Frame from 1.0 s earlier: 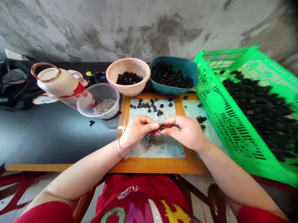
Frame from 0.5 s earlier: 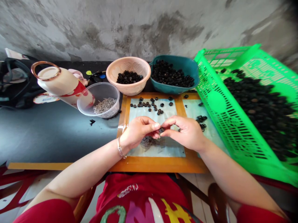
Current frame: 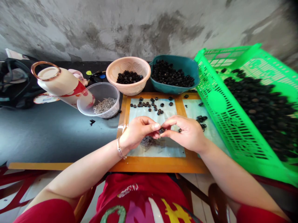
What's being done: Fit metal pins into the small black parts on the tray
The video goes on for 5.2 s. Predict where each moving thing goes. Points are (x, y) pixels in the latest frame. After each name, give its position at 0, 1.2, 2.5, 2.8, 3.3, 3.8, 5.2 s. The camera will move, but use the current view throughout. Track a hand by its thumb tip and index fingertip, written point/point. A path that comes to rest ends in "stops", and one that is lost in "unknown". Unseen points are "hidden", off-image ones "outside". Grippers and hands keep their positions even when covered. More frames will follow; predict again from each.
left hand: (163, 125)/(158, 129) (167, 129)/(159, 135) (168, 131)/(164, 133) (167, 131)/(163, 133) (168, 131)/(163, 134) (168, 140)/(168, 127) (145, 118)/(147, 113)
right hand: (160, 132)/(164, 128) (159, 139)/(163, 135) (164, 134)/(165, 133) (163, 134)/(165, 133) (163, 135)/(163, 134) (163, 133)/(163, 130) (161, 141)/(161, 141)

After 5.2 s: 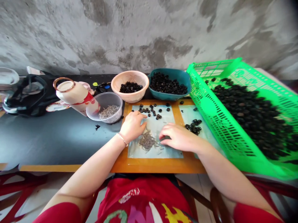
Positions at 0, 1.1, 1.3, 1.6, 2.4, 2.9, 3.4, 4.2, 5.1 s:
left hand: (145, 123)/(146, 118) (159, 127)/(159, 122) (159, 128)/(157, 125) (158, 127)/(157, 125) (159, 124)/(154, 121) (159, 126)/(157, 122) (158, 124)/(156, 121) (158, 127)/(157, 123) (160, 131)/(161, 126)
right hand: (160, 143)/(159, 143) (157, 121)/(160, 123) (156, 122)/(160, 124) (157, 123)/(159, 124) (184, 121)/(184, 121) (177, 122)/(174, 120) (161, 126)/(161, 121) (162, 128)/(162, 125) (162, 131)/(160, 130)

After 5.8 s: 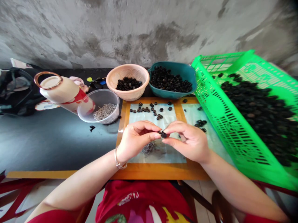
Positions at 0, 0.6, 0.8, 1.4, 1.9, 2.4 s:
small round black part: (164, 134) (164, 136) (164, 136) (164, 140) stops
left hand: (162, 136)/(160, 131) (162, 138)/(160, 132) (162, 138)/(160, 130) (161, 139)/(162, 135) (163, 138)/(162, 135) (163, 139)/(162, 137)
right hand: (164, 140)/(165, 134) (163, 140)/(165, 134) (164, 140)/(164, 134) (162, 144)/(158, 130) (162, 144)/(155, 132) (161, 146)/(159, 137)

